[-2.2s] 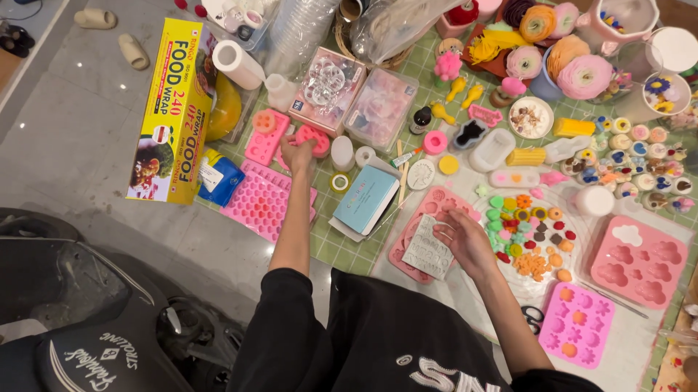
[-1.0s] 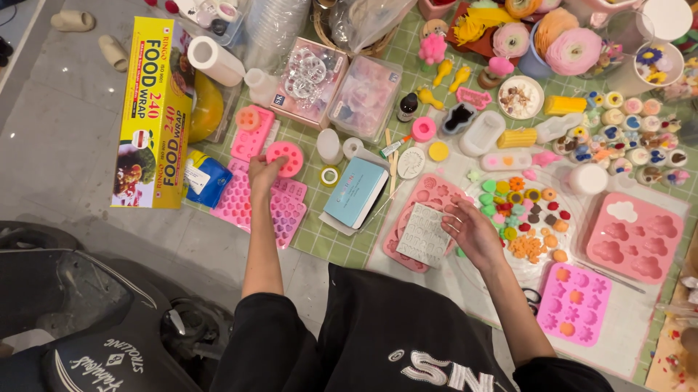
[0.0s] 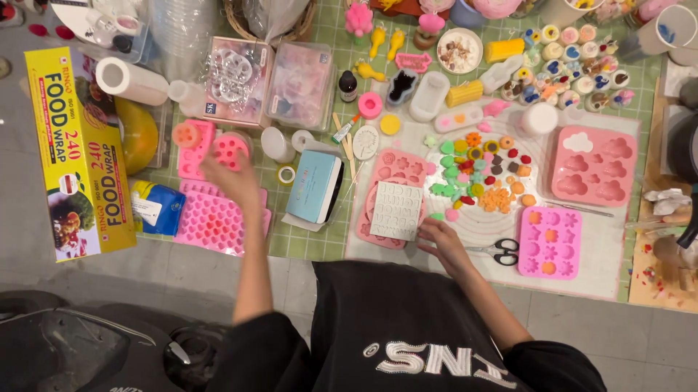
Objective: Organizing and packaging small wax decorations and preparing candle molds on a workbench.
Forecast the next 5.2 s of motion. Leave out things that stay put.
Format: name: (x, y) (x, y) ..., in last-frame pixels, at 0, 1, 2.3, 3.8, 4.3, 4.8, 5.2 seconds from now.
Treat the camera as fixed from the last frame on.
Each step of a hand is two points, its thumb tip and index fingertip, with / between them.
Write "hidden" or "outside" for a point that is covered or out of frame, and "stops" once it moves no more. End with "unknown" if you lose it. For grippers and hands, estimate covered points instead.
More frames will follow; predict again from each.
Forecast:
round pink mold with holes: (230, 149) (230, 149) (230, 149) (230, 149) (230, 149) (239, 136) (229, 138)
salmon pink tray mold: (395, 180) (395, 166) (209, 212) (212, 210) (228, 202) stops
white alphabet mold: (396, 211) (390, 200) (231, 187) (215, 206) (231, 203) stops
left hand: (240, 151)/(213, 146) (376, 202)/(364, 177) (222, 210)/(194, 243) (208, 208)/(159, 226) (218, 141)/(202, 136) (233, 132)/(219, 127) (240, 133)/(226, 120)
right hand: (427, 224)/(422, 220) (421, 199)/(411, 198) (402, 210)/(387, 208) (409, 207)/(395, 205) (434, 209)/(420, 206) (415, 215)/(402, 212) (430, 221)/(417, 217)

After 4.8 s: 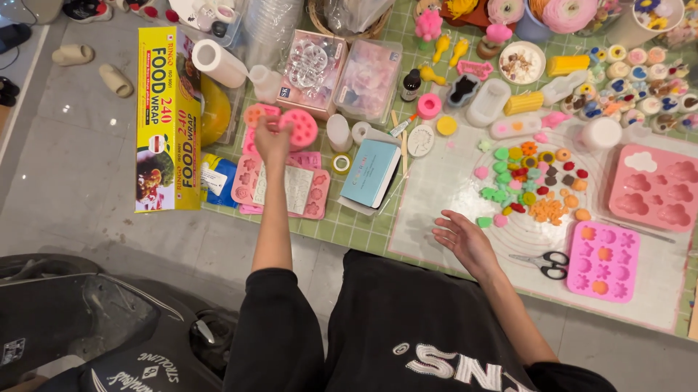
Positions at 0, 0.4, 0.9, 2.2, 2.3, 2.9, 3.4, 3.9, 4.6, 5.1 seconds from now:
round pink mold with holes: (298, 127) (294, 126) (277, 130) stops
translucent oblong mold: (487, 102) (487, 102) (487, 102) (487, 102) (487, 102) (483, 109) (490, 120) (444, 200) (441, 208) (441, 208)
flat white oval mold: (421, 139) (421, 139) (421, 139) (421, 139) (421, 139) (421, 139) (421, 139) (421, 139) (419, 144) (447, 199)
small green wax piece: (484, 222) (484, 222) (484, 222) (489, 219) (500, 214) hidden hidden hidden hidden hidden
left hand: (290, 125)/(278, 120) (300, 124)/(290, 111) (535, 258)/(540, 256) (482, 227)/(469, 214) (490, 224)/(479, 213) (477, 117)/(461, 126) (478, 137)/(467, 134) (434, 213)/(424, 212) (423, 154)/(409, 134) (456, 204)/(441, 188)
right hand: (459, 218)/(444, 214) (474, 225)/(460, 220) (618, 282)/(608, 271) (632, 251)/(617, 246) (623, 250)/(608, 245) (605, 251)/(591, 246) (592, 246)/(579, 241) (585, 243)/(571, 238) (589, 246)/(574, 241) (578, 241)/(564, 239)

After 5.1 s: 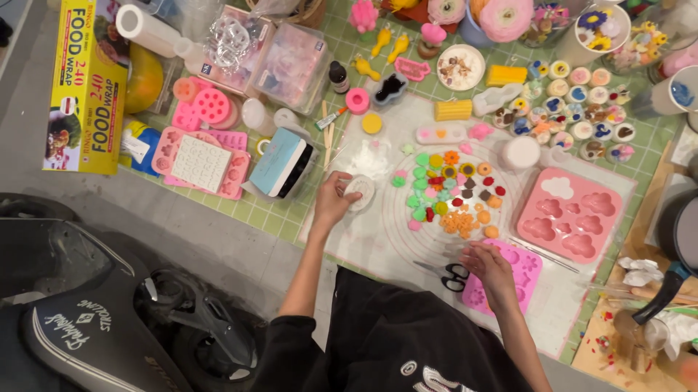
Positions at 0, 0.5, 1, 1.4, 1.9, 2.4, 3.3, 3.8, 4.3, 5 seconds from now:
translucent oblong mold: (353, 200) (359, 200) (185, 131) (168, 120) (181, 125) (185, 123) (190, 122) stops
flat white oval mold: (360, 192) (358, 194) (178, 125) (162, 111) (175, 119) stops
translucent long bumpy mold: (496, 98) (496, 98) (496, 98) (496, 98) (496, 98) (496, 98) (496, 98) (496, 98) (509, 85) (303, 43)
small translucent cup mold: hidden hidden hidden hidden hidden hidden (552, 149) (590, 151) (508, 230) (456, 199)
left hand: (362, 198)/(353, 180) (359, 215)/(350, 178) (191, 148)/(162, 109) (166, 129)/(159, 99) (180, 135)/(174, 106) (176, 121)/(168, 77) (388, 212)/(395, 195) (459, 140)/(461, 127) (488, 106)/(497, 70) (276, 70)/(285, 38)
right hand: (480, 250)/(471, 245) (452, 243)/(443, 237) (400, 225)/(395, 220) (401, 218)/(395, 212) (395, 216)/(392, 211) (399, 219)/(395, 212) (568, 151)/(569, 151) (588, 171)/(593, 151) (504, 239)/(498, 253) (457, 202)/(445, 193)

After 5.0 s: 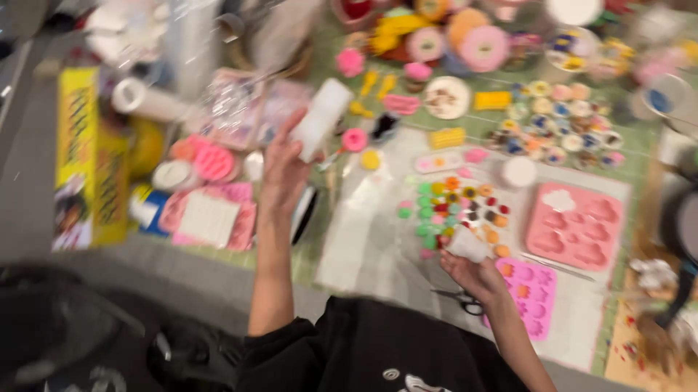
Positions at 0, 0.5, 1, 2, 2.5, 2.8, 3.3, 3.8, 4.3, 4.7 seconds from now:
translucent long bumpy mold: (321, 118) (228, 202) (246, 182) stops
small translucent cup mold: (468, 244) (402, 260) (369, 260) (350, 240) (370, 234) (374, 234) (339, 230) (274, 234) (246, 203) (256, 200)
small yellow tape roll: (253, 208) (253, 208) (253, 208) (259, 205) (142, 147) (140, 146) (134, 136) stops
left hand: (298, 145)/(302, 113) (224, 224)/(206, 211) (242, 204)/(224, 192) (256, 218)/(258, 209) (146, 159)/(135, 157) (137, 155)/(136, 153) (171, 170)/(163, 162) (263, 256)/(266, 225) (248, 213)/(236, 194) (253, 212)/(248, 196)
right hand: (466, 244)/(453, 236) (398, 263)/(384, 250) (362, 263)/(353, 251) (342, 242)/(334, 225) (365, 239)/(359, 222) (370, 238)/(364, 222) (329, 242)/(324, 219) (298, 256)/(293, 220) (331, 261)/(328, 237) (346, 260)/(337, 252)

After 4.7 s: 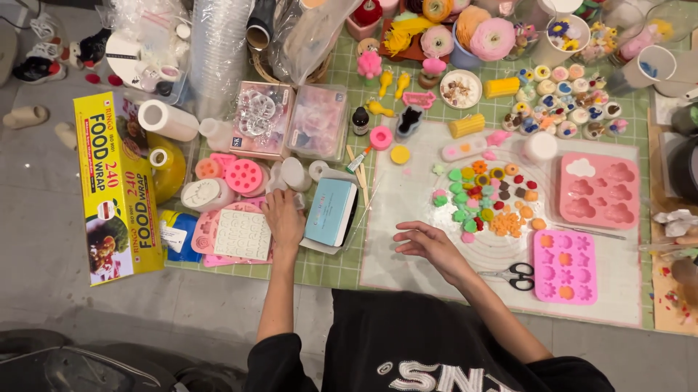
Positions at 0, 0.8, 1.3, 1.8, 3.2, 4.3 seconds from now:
glue tube with orange cap: (358, 161) (358, 161) (400, 160) (425, 160) stops
wooden sticks: (361, 181) (358, 158) (382, 162) (391, 189) (405, 184) (405, 184)
black-handled scissors: (514, 275) (514, 275) (514, 275) (514, 275) (518, 277) (433, 242)
left hand: (299, 210)/(293, 193) (374, 171)/(373, 167) (382, 180)/(382, 172) (386, 212)/(381, 210) (427, 212)/(424, 213) (428, 239)/(429, 238)
right hand: (412, 231)/(398, 228) (452, 245)/(439, 241) (492, 244)/(479, 239) (493, 245)/(480, 243) (528, 287)/(529, 265) (466, 246)/(456, 239)

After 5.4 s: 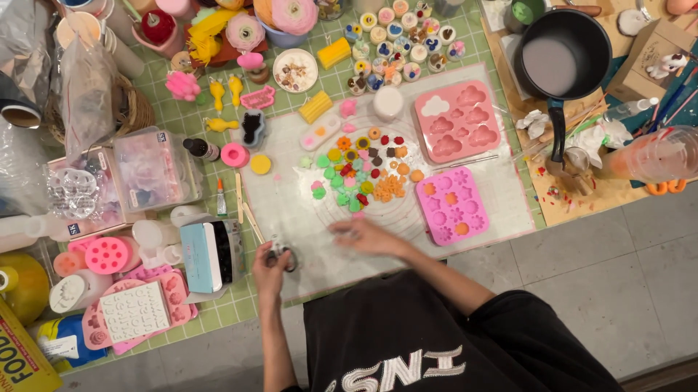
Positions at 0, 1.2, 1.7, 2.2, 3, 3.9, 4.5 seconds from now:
black-handled scissors: (279, 254) (262, 241) stops
thin metal tweezers: (467, 162) (467, 167) (367, 221) (261, 229) (290, 231) stops
stack of clear plastic cups with red residue: (654, 156) (654, 156) (654, 156) (654, 156) outside outside (477, 115)
left hand: (288, 253)/(276, 243) (268, 250)/(260, 242) (341, 232)/(341, 225) (276, 243)/(263, 235) (374, 200)/(358, 187) (670, 200)/(654, 118) (463, 183)/(410, 90)
right hand: (335, 244)/(329, 228) (477, 174)/(478, 170) (382, 220)/(381, 216) (329, 250)/(327, 246) (608, 181)/(684, 178) (598, 170)/outside (440, 162)/(459, 87)

